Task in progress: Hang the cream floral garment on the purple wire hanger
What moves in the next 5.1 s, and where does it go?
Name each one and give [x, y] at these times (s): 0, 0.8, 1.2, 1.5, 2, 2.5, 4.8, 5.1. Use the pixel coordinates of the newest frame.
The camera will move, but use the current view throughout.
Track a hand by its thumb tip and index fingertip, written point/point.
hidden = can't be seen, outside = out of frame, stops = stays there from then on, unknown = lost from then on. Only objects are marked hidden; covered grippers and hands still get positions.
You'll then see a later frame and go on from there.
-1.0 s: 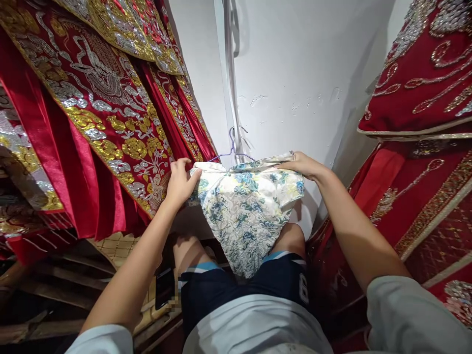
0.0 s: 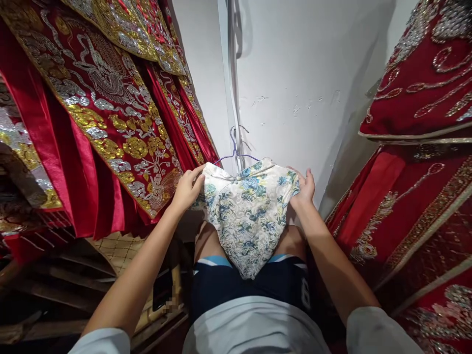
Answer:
cream floral garment: [249, 211] [189, 271] [245, 207] [243, 221] [232, 215] [233, 213] [256, 206] [254, 230]
purple wire hanger: [237, 163] [187, 224] [253, 152] [238, 173] [236, 171] [235, 175] [243, 170] [238, 172]
left hand: [204, 174]/[207, 165] [218, 164]/[228, 187] [200, 190]/[213, 186] [218, 225]/[215, 224] [220, 231]/[218, 228] [221, 232]/[219, 229] unknown
right hand: [294, 162]/[281, 165] [251, 191]/[251, 200] [312, 166]/[308, 170] [301, 183]/[300, 182] [238, 219]/[239, 228] [237, 224]/[240, 230] [264, 217]/[268, 222] [262, 238]/[270, 242]

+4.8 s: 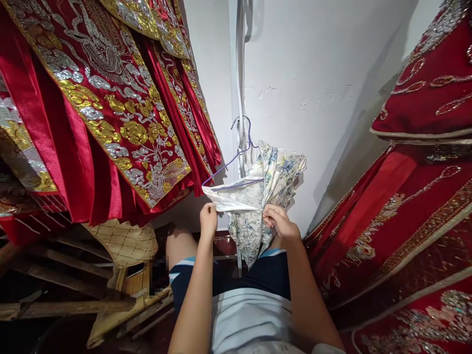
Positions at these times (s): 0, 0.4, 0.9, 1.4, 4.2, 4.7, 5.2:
cream floral garment: [256, 202] [253, 226] [238, 250] [234, 223] hidden hidden [229, 213]
purple wire hanger: [247, 162] [241, 164] [241, 164] [241, 164] hidden hidden [235, 168]
right hand: [263, 213]/[267, 218] [259, 233]/[267, 238] [243, 236]/[237, 236] [254, 180]/[251, 173] [309, 256]/[274, 253] [289, 235]/[270, 239] [245, 218]/[249, 223]

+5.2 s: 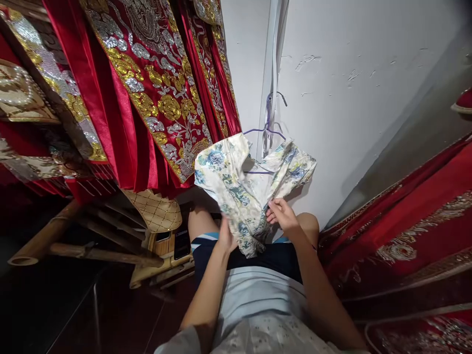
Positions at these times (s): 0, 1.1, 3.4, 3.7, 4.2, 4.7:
cream floral garment: [251, 195] [255, 193] [283, 204] [278, 223] [273, 216] [252, 205]
right hand: [268, 202]/[270, 207] [274, 210]/[280, 221] unknown

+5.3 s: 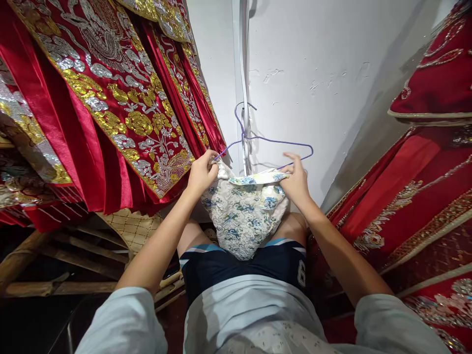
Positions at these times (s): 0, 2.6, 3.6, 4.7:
cream floral garment: [246, 209] [244, 194] [233, 197] [240, 194]
purple wire hanger: [258, 153] [252, 140] [243, 153] [245, 143]
left hand: [215, 165]/[220, 159] [199, 196]/[211, 195] [223, 216]/[218, 210] [240, 201]/[242, 201]
right hand: [278, 178]/[279, 158] [325, 152]/[318, 158] [242, 212]/[244, 221] [246, 157]/[243, 164]

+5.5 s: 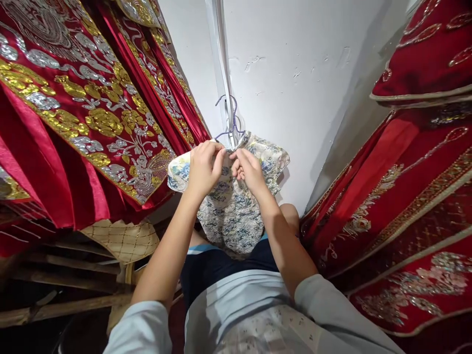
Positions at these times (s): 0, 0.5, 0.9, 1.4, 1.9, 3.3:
cream floral garment: [231, 195] [232, 196] [237, 185] [254, 213] [251, 247] [238, 204]
purple wire hanger: [230, 138] [230, 138] [221, 150] [218, 153] [218, 153] [250, 145]
right hand: [237, 150]/[231, 161] [228, 159]/[233, 165] [235, 192]/[242, 197] [251, 187]/[247, 201] [259, 239]/[246, 232] [265, 169]/[267, 175]

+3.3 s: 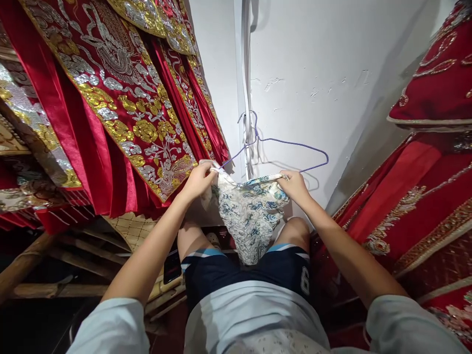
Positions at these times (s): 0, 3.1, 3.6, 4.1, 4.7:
cream floral garment: [249, 211] [243, 208] [238, 198] [233, 200] [245, 198]
purple wire hanger: [265, 156] hidden [247, 151] [245, 154] [244, 156]
right hand: [278, 180]/[280, 186] [270, 222]/[259, 219] [244, 206]/[248, 214] [248, 212]/[254, 220] [247, 206]/[248, 212]

